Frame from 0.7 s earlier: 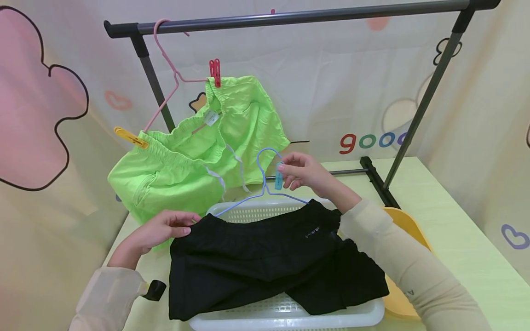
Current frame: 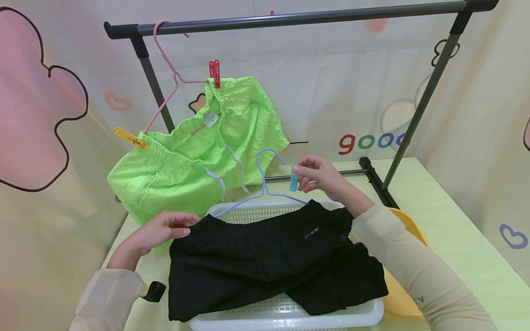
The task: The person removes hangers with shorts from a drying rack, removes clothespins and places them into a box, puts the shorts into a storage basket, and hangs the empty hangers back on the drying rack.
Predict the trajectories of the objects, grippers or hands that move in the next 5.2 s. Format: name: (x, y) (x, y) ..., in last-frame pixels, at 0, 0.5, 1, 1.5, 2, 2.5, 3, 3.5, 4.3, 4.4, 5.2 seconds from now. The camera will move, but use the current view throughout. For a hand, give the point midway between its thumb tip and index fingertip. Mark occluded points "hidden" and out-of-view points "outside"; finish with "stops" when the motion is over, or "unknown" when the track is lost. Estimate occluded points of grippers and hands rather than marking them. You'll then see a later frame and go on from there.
light blue clothespin: (294, 180) (311, 181) (327, 180) (348, 180) (361, 189) (367, 200) (373, 217) (377, 228) (383, 241) (383, 242) (382, 245)
right hand: (296, 169) (311, 170) (328, 169) (347, 170) (361, 177) (365, 189) (367, 204) (370, 216) (376, 227) (376, 228) (375, 232)

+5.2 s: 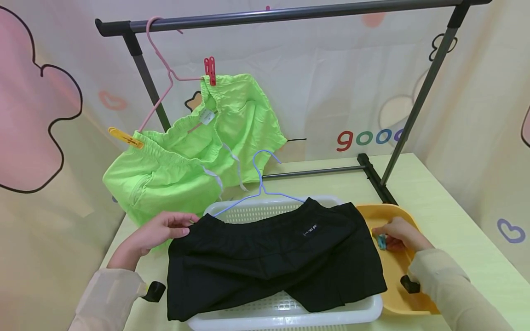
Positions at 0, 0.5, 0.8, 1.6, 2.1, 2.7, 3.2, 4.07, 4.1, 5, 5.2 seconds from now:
left hand: (202, 222) (201, 222) (201, 222) (201, 222) (201, 222) (201, 222) (200, 222) (202, 221) (203, 221) (222, 216) (227, 214)
right hand: (373, 229) (374, 228) (373, 219) (361, 198) (350, 190) (336, 187) (322, 193) (311, 202) stops

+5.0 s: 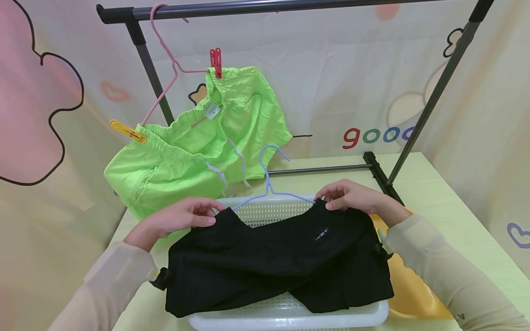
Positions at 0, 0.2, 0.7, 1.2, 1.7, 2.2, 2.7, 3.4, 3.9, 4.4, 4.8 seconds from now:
blue wire hanger: (270, 199) (269, 199) (262, 201) (258, 203) (259, 205) (257, 203) (254, 202) (251, 198) (246, 190) stops
left hand: (226, 213) (231, 212) (242, 207) (248, 206) (249, 212) (246, 208) (243, 205) (239, 203) (234, 197) (235, 198) (238, 197)
right hand: (319, 201) (319, 201) (315, 200) (313, 202) (313, 206) (320, 209) (334, 210) (348, 213) (350, 216) (344, 224) (337, 230)

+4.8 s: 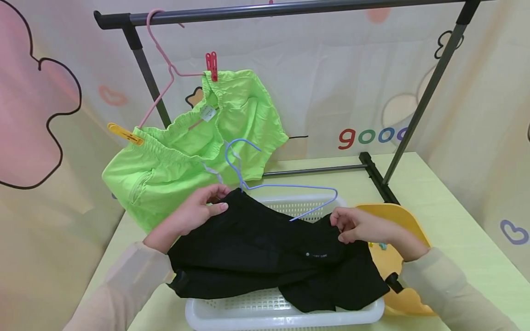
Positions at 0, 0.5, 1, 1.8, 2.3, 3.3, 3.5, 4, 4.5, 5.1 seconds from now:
blue wire hanger: (246, 191) (249, 192) (251, 193) (257, 193) (260, 194) (268, 203) (268, 204) (269, 201) (284, 194) (298, 187)
left hand: (235, 198) (238, 199) (239, 200) (244, 201) (248, 200) (252, 203) (252, 204) (252, 204) (242, 205) (228, 208)
right hand: (333, 229) (323, 237) (321, 237) (310, 195) (296, 189) (294, 198) (295, 199) (298, 195) (310, 186) (325, 180)

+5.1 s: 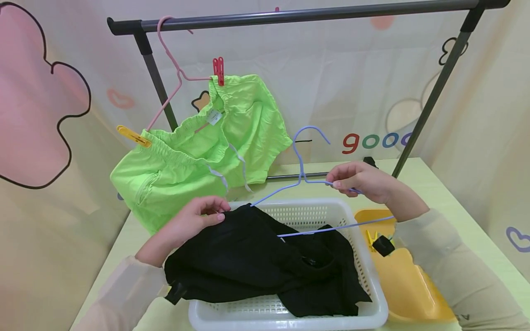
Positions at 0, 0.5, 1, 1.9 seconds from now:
blue wire hanger: (302, 190) (307, 186) (319, 179) (329, 154)
left hand: (232, 210) (221, 218) (212, 221) (205, 224)
right hand: (329, 184) (333, 180) (344, 171) (352, 151)

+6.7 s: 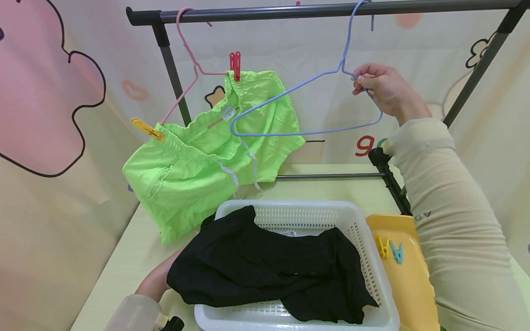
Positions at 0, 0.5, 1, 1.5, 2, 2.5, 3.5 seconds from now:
black shorts: hidden hidden (272, 269) (274, 268) (280, 270) (284, 271) (291, 273)
blue wire hanger: (332, 94) (336, 95) (340, 94) (348, 94) stops
right hand: (350, 83) (357, 81) (375, 83) (367, 127) (346, 165) (336, 197) (331, 248)

